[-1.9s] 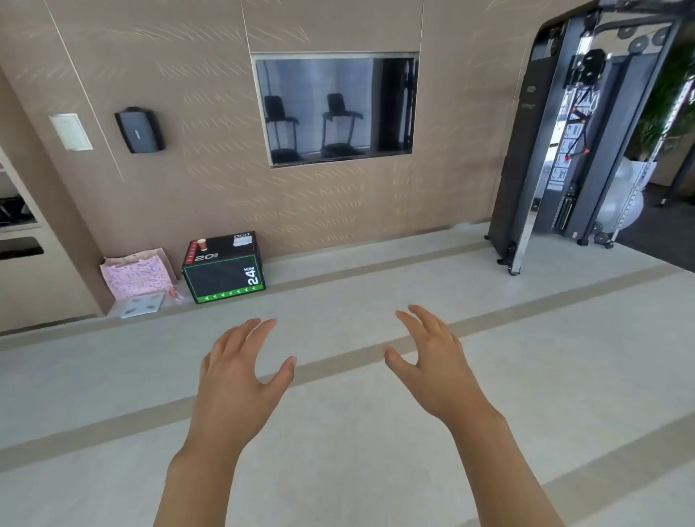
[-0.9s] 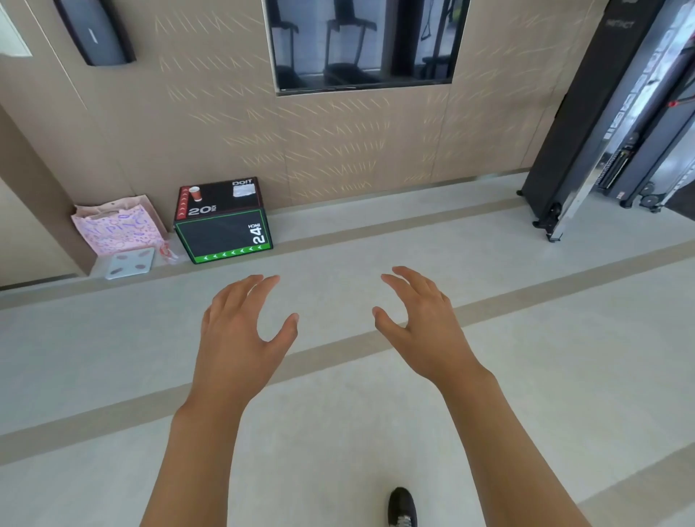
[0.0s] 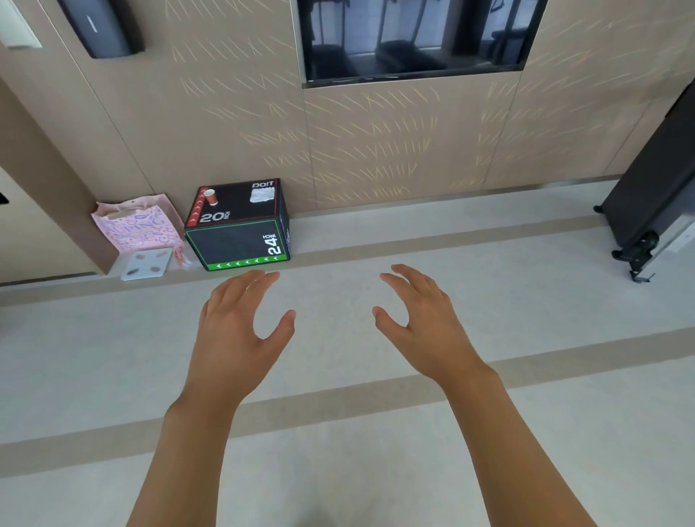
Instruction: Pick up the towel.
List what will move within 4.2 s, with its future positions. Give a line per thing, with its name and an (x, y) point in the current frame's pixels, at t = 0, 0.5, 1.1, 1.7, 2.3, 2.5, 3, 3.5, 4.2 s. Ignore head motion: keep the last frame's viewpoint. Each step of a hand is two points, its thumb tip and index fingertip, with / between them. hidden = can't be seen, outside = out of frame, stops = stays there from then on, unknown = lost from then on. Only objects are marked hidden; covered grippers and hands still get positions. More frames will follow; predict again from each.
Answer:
left hand: (289, 313)/(276, 276) (273, 215)/(264, 191) (230, 152)/(225, 137) (242, 116)/(236, 107) (233, 97)/(228, 92) (221, 91)/(217, 87) (201, 88)/(200, 86) (209, 100)/(209, 101) (229, 145)/(230, 147)
right hand: (378, 306)/(384, 274) (336, 215)/(343, 195) (280, 147)/(286, 133) (279, 113)/(282, 104) (267, 96)/(269, 89) (251, 92)/(254, 85) (228, 88)/(232, 82) (232, 100)/(236, 97) (244, 146)/(249, 145)

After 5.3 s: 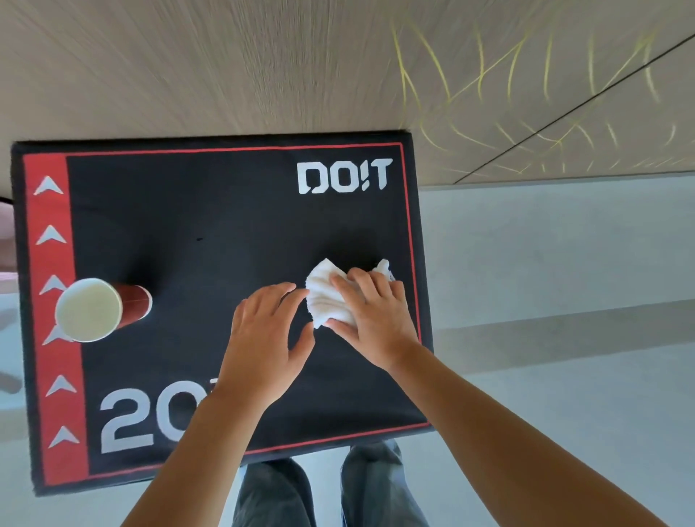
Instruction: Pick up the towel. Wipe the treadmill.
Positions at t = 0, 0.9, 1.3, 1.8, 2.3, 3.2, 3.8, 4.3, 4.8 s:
white towel: (335, 291) (625, 397) hidden hidden hidden hidden hidden hidden hidden
left hand: (309, 323)/(303, 297) outside/(430, 406) unknown
right hand: (331, 318)/(339, 277) (635, 438)/(660, 394) unknown

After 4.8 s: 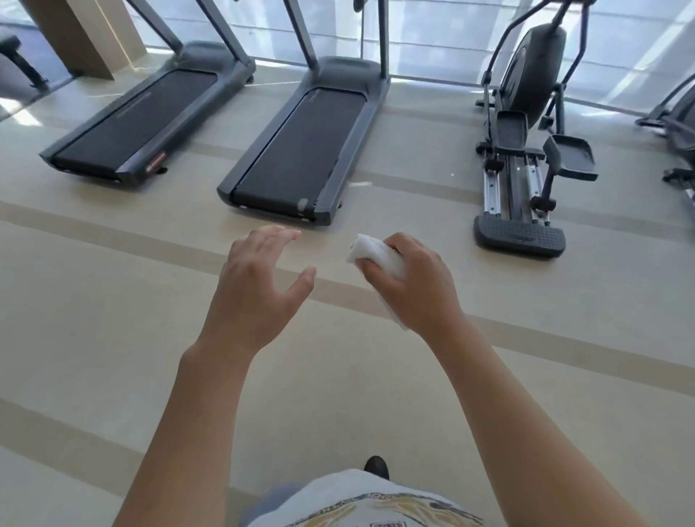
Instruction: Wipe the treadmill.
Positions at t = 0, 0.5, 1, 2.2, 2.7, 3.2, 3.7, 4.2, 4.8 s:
white towel: (378, 256) (433, 185) (402, 102) (458, 28) (428, 0) outside outside outside outside
left hand: (308, 268)/(298, 237) (372, 176)/(364, 157) (362, 86)/(358, 78) (434, 22)/(427, 17) outside outside outside outside outside
right hand: (365, 259)/(384, 261) (421, 185)/(435, 188) (393, 101)/(404, 105) (453, 26)/(458, 30) outside/(429, 2) outside outside outside outside

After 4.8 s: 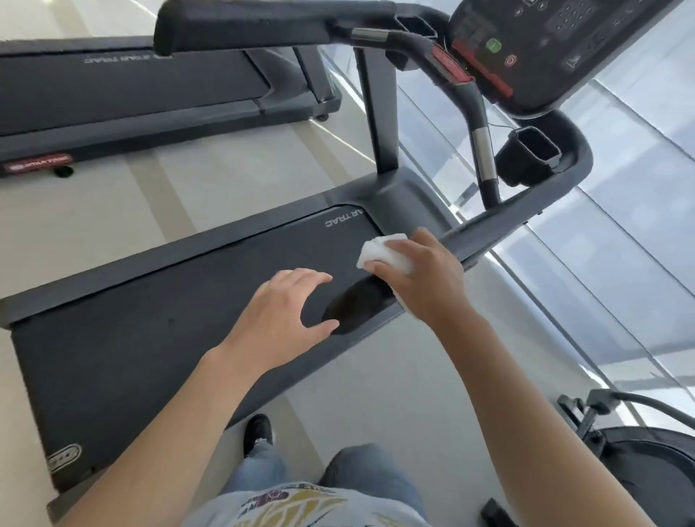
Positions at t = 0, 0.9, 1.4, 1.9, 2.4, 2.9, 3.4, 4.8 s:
white towel: (384, 254) (342, 279) (337, 288) (339, 272) (444, 223) (388, 256) (479, 203) (492, 225)
left hand: (334, 319)/(329, 276) (323, 335)/(312, 302) (329, 325)/(323, 295) (375, 321)/(346, 293) (395, 300)/(384, 265) (390, 310)/(383, 281) (431, 274)/(416, 244) (414, 281)/(414, 251)
right hand: (371, 260)/(382, 248) (339, 282)/(364, 285) (333, 291)/(359, 289) (337, 269)/(375, 274) (448, 215)/(461, 236) (388, 254)/(408, 271) (479, 203)/(485, 224) (491, 227)/(490, 236)

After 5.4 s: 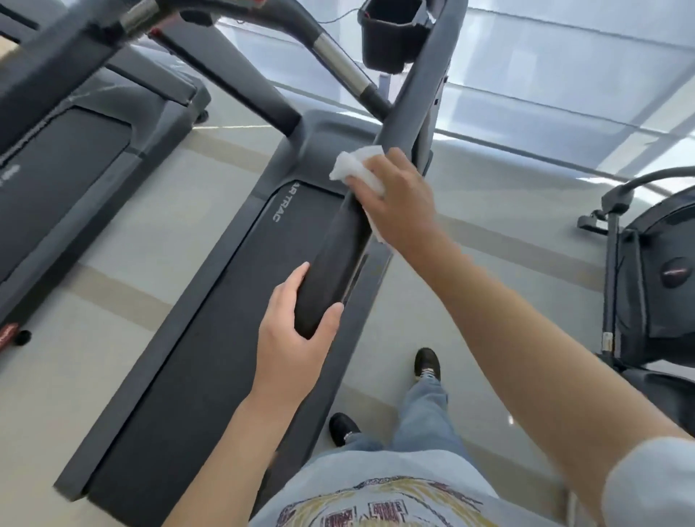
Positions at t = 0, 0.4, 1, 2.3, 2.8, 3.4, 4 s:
white towel: (357, 168) (272, 291) (303, 260) (346, 156) (372, 118) (393, 86) (426, 30)
left hand: (336, 306)/(308, 265) (326, 348)/(285, 311) (332, 308)/(298, 295) (352, 204)/(340, 217) (378, 173)/(356, 173) (375, 135)/(375, 158) (387, 116)/(388, 141)
right hand: (354, 178)/(366, 179) (265, 276)/(303, 277) (293, 262)/(316, 225) (345, 151)/(372, 162) (373, 107)/(398, 119) (395, 81)/(416, 88) (426, 28)/(449, 33)

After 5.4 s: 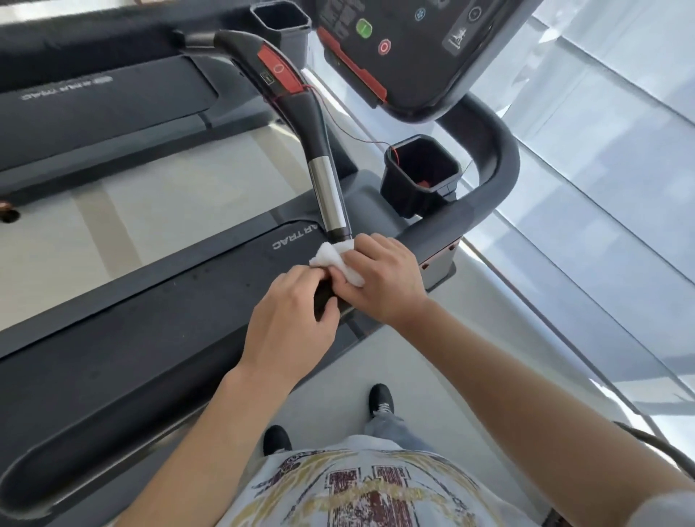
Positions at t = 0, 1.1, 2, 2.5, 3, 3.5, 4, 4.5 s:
white towel: (339, 260) (445, 200) (465, 189) (440, 121) (395, 168) (408, 157) (424, 135) (452, 168)
left hand: (332, 299)/(329, 281) (426, 232)/(408, 224) (425, 209)/(413, 231) (419, 210)/(413, 233) stops
right hand: (335, 257)/(358, 270) (448, 206)/(462, 213) (468, 188)/(483, 197) (442, 119)/(445, 120) (400, 168)/(402, 177) (404, 163)/(433, 169) (423, 137)/(438, 151) (455, 173)/(475, 177)

